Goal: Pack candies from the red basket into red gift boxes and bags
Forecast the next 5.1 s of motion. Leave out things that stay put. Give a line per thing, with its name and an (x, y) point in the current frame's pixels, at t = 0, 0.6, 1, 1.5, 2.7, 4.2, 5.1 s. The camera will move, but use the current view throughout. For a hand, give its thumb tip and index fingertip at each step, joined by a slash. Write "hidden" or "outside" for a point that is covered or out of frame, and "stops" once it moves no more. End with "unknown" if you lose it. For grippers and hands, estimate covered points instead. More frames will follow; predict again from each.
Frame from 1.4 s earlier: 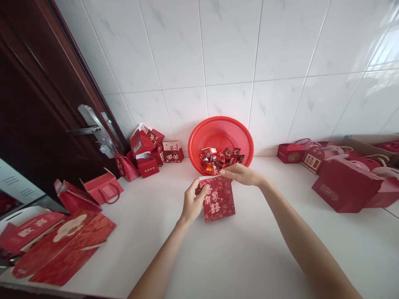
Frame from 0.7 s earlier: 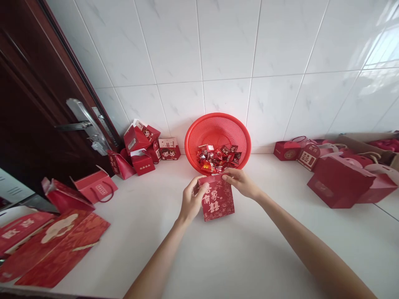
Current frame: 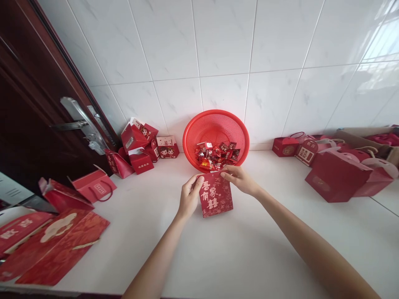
red floral gift bag with gold characters: (216, 195) (216, 195) (216, 195) (216, 195) (216, 196) (256, 161) outside
left hand: (204, 177)/(208, 179) (204, 176)/(208, 178) (202, 176)/(208, 174) (201, 176)/(208, 174) (202, 177)/(204, 187) (205, 180)/(208, 180) (213, 185)/(214, 186)
right hand: (220, 172)/(224, 179) (220, 173)/(224, 179) (220, 173)/(224, 179) (221, 172)/(223, 179) (217, 177)/(213, 176) (263, 145)/(262, 144) outside

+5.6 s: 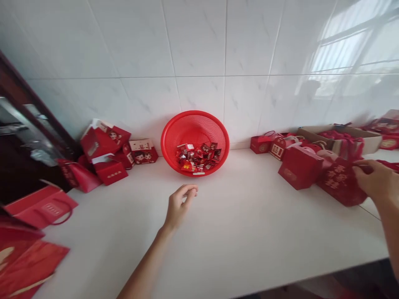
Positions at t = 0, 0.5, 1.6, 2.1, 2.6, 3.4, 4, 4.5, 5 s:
red arched gift box with cord handle: (44, 208) (44, 208) (51, 209) hidden hidden (201, 207) (204, 215) (208, 218) (209, 220)
left hand: (196, 189)/(199, 191) (192, 189)/(196, 190) (79, 179)/(57, 178) unknown

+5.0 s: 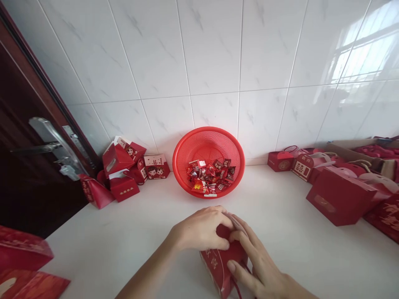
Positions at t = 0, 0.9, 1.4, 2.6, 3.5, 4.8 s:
red arched gift box with cord handle: (223, 262) (222, 262) (219, 259) (209, 236) (210, 234) (208, 233)
right hand: (229, 262)/(225, 244) (231, 259)/(223, 238) (235, 252)/(224, 229) (224, 211)/(232, 215) (229, 219)/(220, 209) (236, 196)/(230, 195)

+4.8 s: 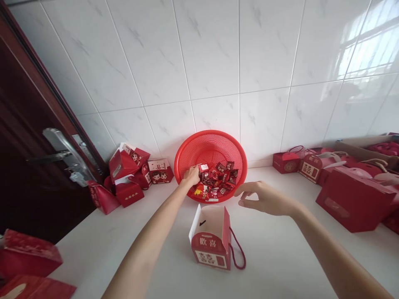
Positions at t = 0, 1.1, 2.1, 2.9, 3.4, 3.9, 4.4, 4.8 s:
handful of red wrapped candies: (198, 176) (218, 184) (220, 184) (229, 188) (223, 190) (224, 191) (225, 190) (236, 186)
left hand: (199, 179)/(201, 166) (222, 190)/(218, 175) (220, 188)/(219, 178) (222, 183)/(221, 181) (222, 181)/(217, 194) (225, 185)/(221, 193) (225, 185)/(217, 195) (193, 166)/(192, 168)
right hand: (239, 201)/(234, 200) (223, 187)/(228, 188) (227, 184)/(233, 186) (230, 177)/(232, 185) (222, 192)/(224, 182) (221, 193)/(224, 183) (220, 196)/(222, 187) (229, 185)/(234, 178)

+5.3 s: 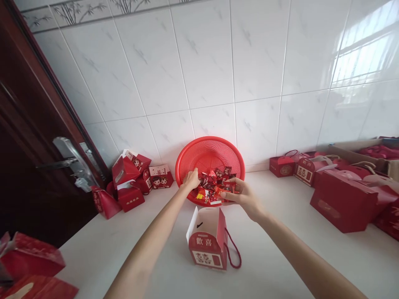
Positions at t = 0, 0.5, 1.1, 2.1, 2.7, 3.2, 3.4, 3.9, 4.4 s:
handful of red wrapped candies: (226, 189) (223, 183) (233, 178) (237, 175) (236, 176) (237, 176) (236, 176) (228, 181) (226, 182)
left hand: (200, 181)/(201, 174) (210, 174)/(207, 172) (198, 173)/(195, 171) (209, 188)/(215, 184) (208, 179)/(211, 179) (217, 180)/(213, 185) (212, 172)/(208, 179) (211, 174)/(210, 174) (212, 186)/(206, 183)
right hand: (219, 194)/(224, 185) (222, 190)/(226, 179) (233, 179)/(238, 171) (237, 175)/(242, 169) (236, 176)/(241, 169) (237, 176)/(242, 169) (235, 177)/(241, 171) (228, 185)/(233, 176) (227, 184)/(229, 177)

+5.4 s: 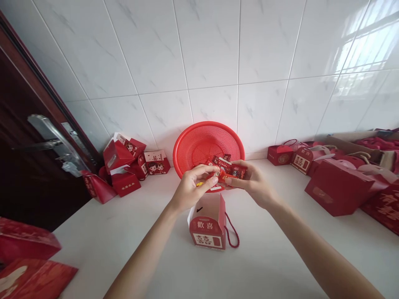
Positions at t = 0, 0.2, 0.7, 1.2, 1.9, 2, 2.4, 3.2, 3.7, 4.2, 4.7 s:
red arched gift box with cord handle: (208, 223) (208, 223) (208, 223) (208, 223) (213, 226) (213, 226) (213, 232) (214, 233) (215, 230) (216, 234) (214, 236)
handful of red wrapped candies: (227, 170) (227, 170) (226, 170) (213, 188) (217, 207) (217, 206) (211, 215) (211, 229) stops
left hand: (219, 179)/(220, 171) (218, 178)/(218, 170) (216, 177)/(214, 162) (194, 177)/(198, 178) (203, 224)/(201, 218) (203, 226)/(202, 217) (204, 229)/(208, 212) (209, 231)/(209, 215) (211, 235)/(211, 210) (214, 231)/(221, 226) (211, 240)/(211, 223)
right hand: (226, 179)/(225, 166) (225, 179)/(226, 167) (227, 176)/(228, 167) (214, 197)/(218, 183) (226, 214)/(220, 208) (227, 213)/(220, 208) (206, 214)/(204, 206) (208, 204)/(204, 202) (230, 229)/(223, 214) (237, 241)/(212, 208) (233, 245)/(204, 209)

